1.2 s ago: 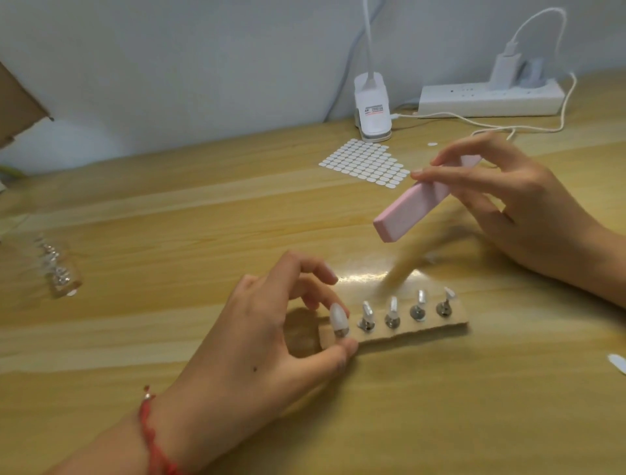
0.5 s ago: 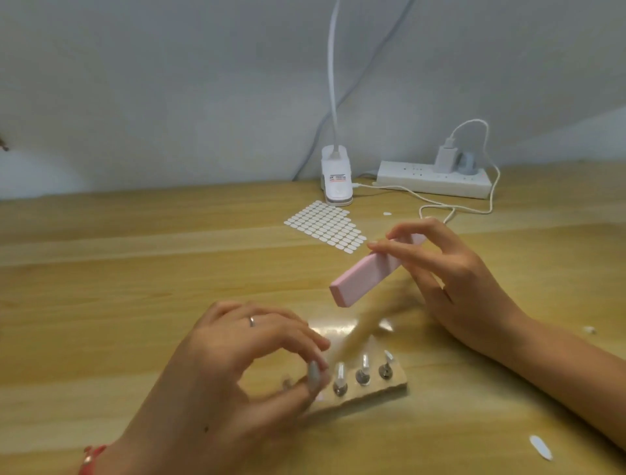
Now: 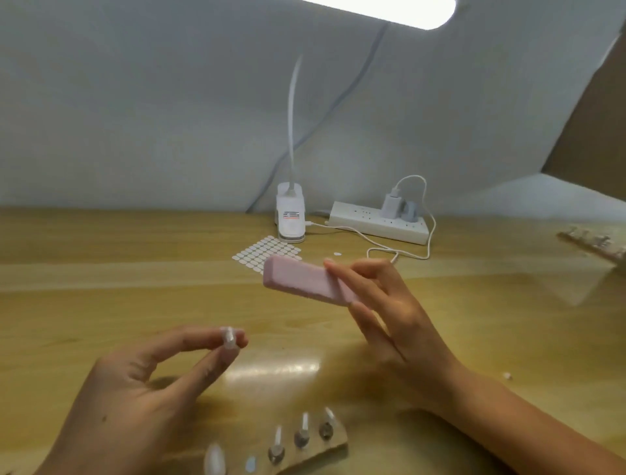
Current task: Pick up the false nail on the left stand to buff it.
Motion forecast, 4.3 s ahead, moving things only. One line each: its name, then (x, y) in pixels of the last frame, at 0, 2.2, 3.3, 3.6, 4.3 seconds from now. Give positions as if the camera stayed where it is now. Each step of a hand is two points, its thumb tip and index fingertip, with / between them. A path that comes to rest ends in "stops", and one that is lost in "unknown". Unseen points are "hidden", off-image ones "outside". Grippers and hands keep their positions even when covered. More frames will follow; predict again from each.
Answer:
pink nail buffer: (328, 286) (235, 365) (271, 343) (293, 300) (277, 354)
metal stand with false nail: (229, 339) hidden hidden (276, 366) (237, 371)
left hand: (229, 362)/(232, 327) (238, 367)/(255, 358) (236, 347)/(249, 339) (275, 391)/(288, 369) (228, 384)/(254, 393)
right hand: (352, 298)/(327, 258) (226, 398)/(153, 383) (286, 364)/(252, 326) (309, 311)/(285, 270) (316, 321)/(267, 329)

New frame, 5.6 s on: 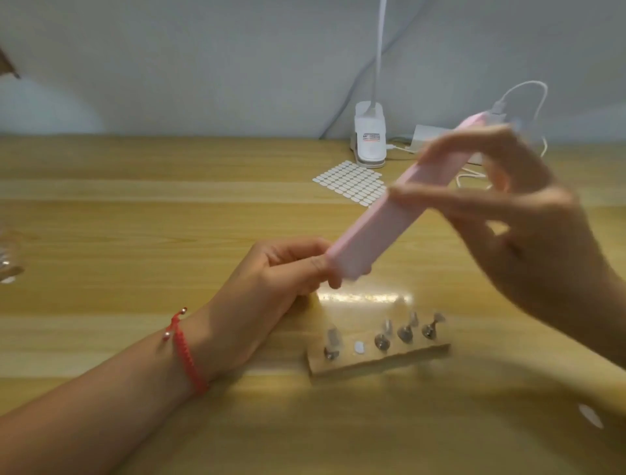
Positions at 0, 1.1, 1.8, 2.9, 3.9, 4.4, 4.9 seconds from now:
pink nail buffer: (409, 198) (355, 308) (366, 286) (372, 269) (351, 314) (426, 202) (382, 261)
metal stand with false nail: hidden hidden hidden hidden hidden (360, 255) (350, 243)
left hand: (343, 270)/(370, 274) (350, 267)/(369, 285) (359, 276)/(375, 289) (352, 274)/(378, 286) (354, 271)/(379, 284) (371, 280)/(372, 261) (359, 276)/(373, 257)
right hand: (431, 201)/(404, 172) (386, 275)/(343, 278) (403, 255)/(360, 259) (408, 245)/(364, 240) (379, 282)/(340, 289) (447, 204)/(438, 164) (407, 240)/(374, 233)

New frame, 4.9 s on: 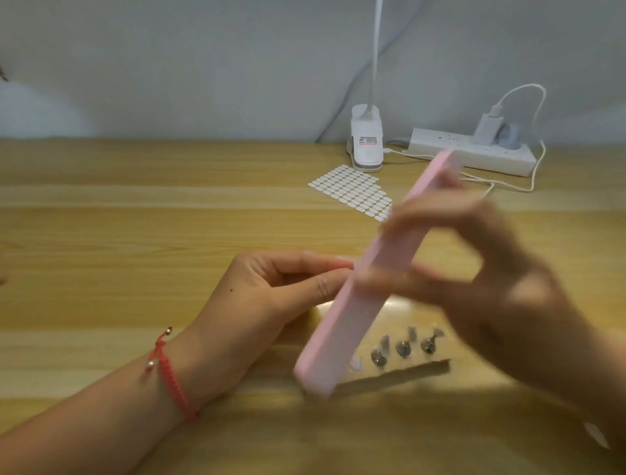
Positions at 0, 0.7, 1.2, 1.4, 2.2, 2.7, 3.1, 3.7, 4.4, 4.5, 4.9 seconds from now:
pink nail buffer: (379, 272) (429, 205) (431, 199) (431, 196) (368, 283) (471, 165) (388, 218) (382, 229) (377, 247) (388, 240) (433, 215)
metal stand with false nail: (345, 255) (332, 238) (352, 253) (352, 254) (355, 258) (357, 261) (325, 234) (344, 252) (369, 276) (326, 222) (364, 283)
left hand: (354, 290)/(368, 269) (331, 255)/(347, 239) (354, 276)/(361, 263) (356, 280)/(360, 267) (350, 280)/(367, 280) (358, 273)/(358, 275) (328, 252)/(343, 230) (335, 240)/(338, 208) (374, 280)/(380, 254) (340, 246)/(346, 232) (375, 299)/(379, 284)
right hand: (405, 250)/(370, 243) (452, 204)/(437, 170) (441, 204)/(410, 193) (444, 201)/(413, 188) (381, 267)/(365, 227) (504, 157)/(490, 120) (429, 244)/(380, 191) (391, 274)/(350, 217) (393, 280)/(352, 228) (402, 276)/(362, 225) (440, 213)/(420, 171)

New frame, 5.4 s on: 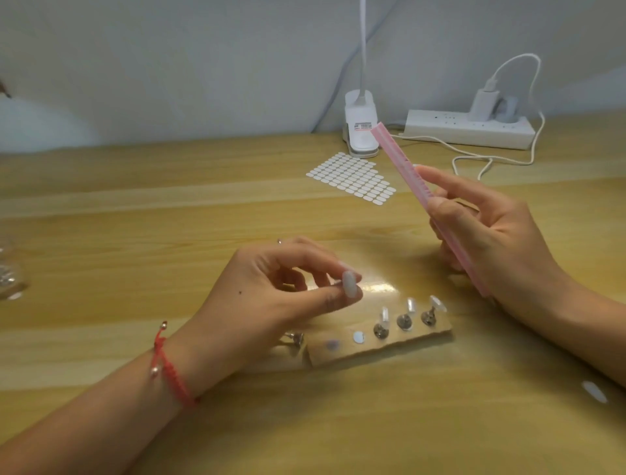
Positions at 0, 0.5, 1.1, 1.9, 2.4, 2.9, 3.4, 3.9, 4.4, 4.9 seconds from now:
pink nail buffer: (430, 209) (428, 213) (426, 215) (424, 219) (420, 219) (427, 211) (380, 232) (356, 231) (349, 245) (349, 223)
metal stand with large false nail: (291, 339) (291, 336) (290, 333) (325, 328) (298, 330) stops
metal stand with false nail: (349, 284) (367, 321) (332, 331) stops
small metal nail stand: (381, 331) (381, 331) (381, 331) (381, 331) (381, 331) (363, 305) (310, 232) hidden hidden hidden
translucent false nail: (385, 315) (385, 315) (385, 315) (385, 315) (385, 315) (365, 297) (309, 226) hidden hidden hidden
left hand: (377, 309)/(367, 286) (388, 356)/(372, 322) (301, 339)/(309, 324) (355, 342)/(331, 316) (378, 366)/(357, 307) (385, 308)/(369, 302) (316, 239)/(317, 229) (327, 238)/(341, 219) (345, 249)/(347, 236) (343, 246)/(354, 234)
right hand: (427, 194)/(416, 160) (422, 200)/(410, 166) (421, 202)/(407, 167) (418, 204)/(405, 171) (414, 206)/(402, 172) (422, 199)/(412, 162) (407, 258)/(368, 217) (385, 271)/(345, 229) (374, 279)/(339, 232) (385, 264)/(347, 217)

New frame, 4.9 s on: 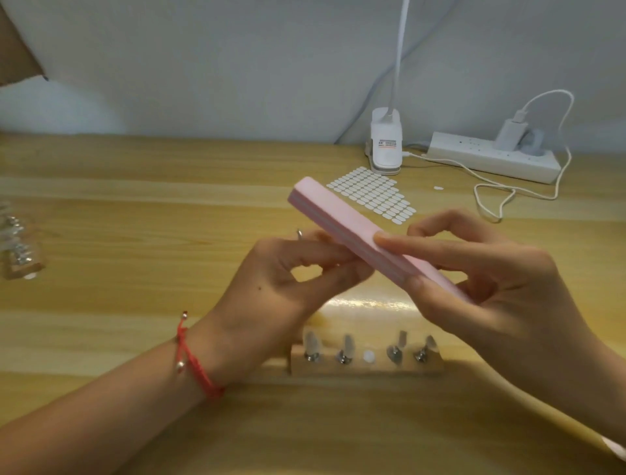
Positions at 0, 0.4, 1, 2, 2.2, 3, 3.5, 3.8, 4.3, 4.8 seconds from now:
pink nail buffer: (379, 245) (450, 209) (406, 262) (374, 314) (418, 249) (469, 194) (424, 239) (403, 257) (471, 201) hidden
small metal nail stand: hidden (373, 253) hidden hidden hidden (375, 283) (370, 269) (353, 251) (328, 225) (334, 232)
translucent false nail: hidden (372, 249) hidden hidden hidden (377, 278) (373, 265) (373, 256) (375, 241) (365, 236)
left hand: (368, 266)/(379, 255) (378, 278)/(384, 258) (368, 285)/(385, 295) (378, 303)/(378, 310) (362, 286)/(375, 303) (374, 287)/(383, 294) (382, 289)/(378, 270) (370, 283)/(379, 264) (329, 235)/(344, 225) (333, 241)/(340, 229)
right hand: (412, 290)/(379, 239) (458, 221)/(449, 149) (437, 243)/(388, 244) (388, 304)/(356, 306) (428, 249)/(390, 239) (483, 197)/(464, 168) (443, 244)/(409, 230) (420, 258)/(381, 258) (476, 209)/(450, 167) (377, 242)/(347, 223)

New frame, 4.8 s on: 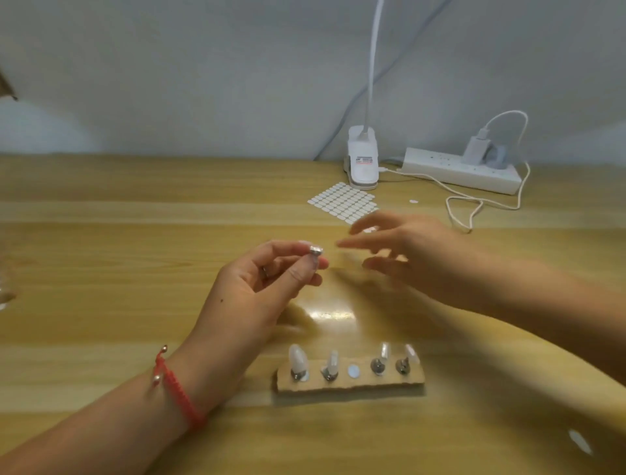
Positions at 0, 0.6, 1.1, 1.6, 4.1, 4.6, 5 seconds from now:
pink nail buffer: hidden hidden (502, 284) (502, 284) (502, 284) (502, 284) (445, 242)
small metal nail stand: (315, 252) (312, 251) (325, 260) (324, 266) hidden (319, 266) (317, 258)
translucent false nail: (345, 254) (337, 249) (327, 254) (320, 265) hidden (312, 259) (306, 253)
left hand: (315, 261)/(321, 249) (309, 261)/(318, 245) (326, 273)/(331, 258) (333, 278)/(332, 269) unknown
right hand: (357, 257)/(328, 240) (341, 246)/(332, 242) (340, 261)/(325, 245) (333, 281)/(327, 251) unknown

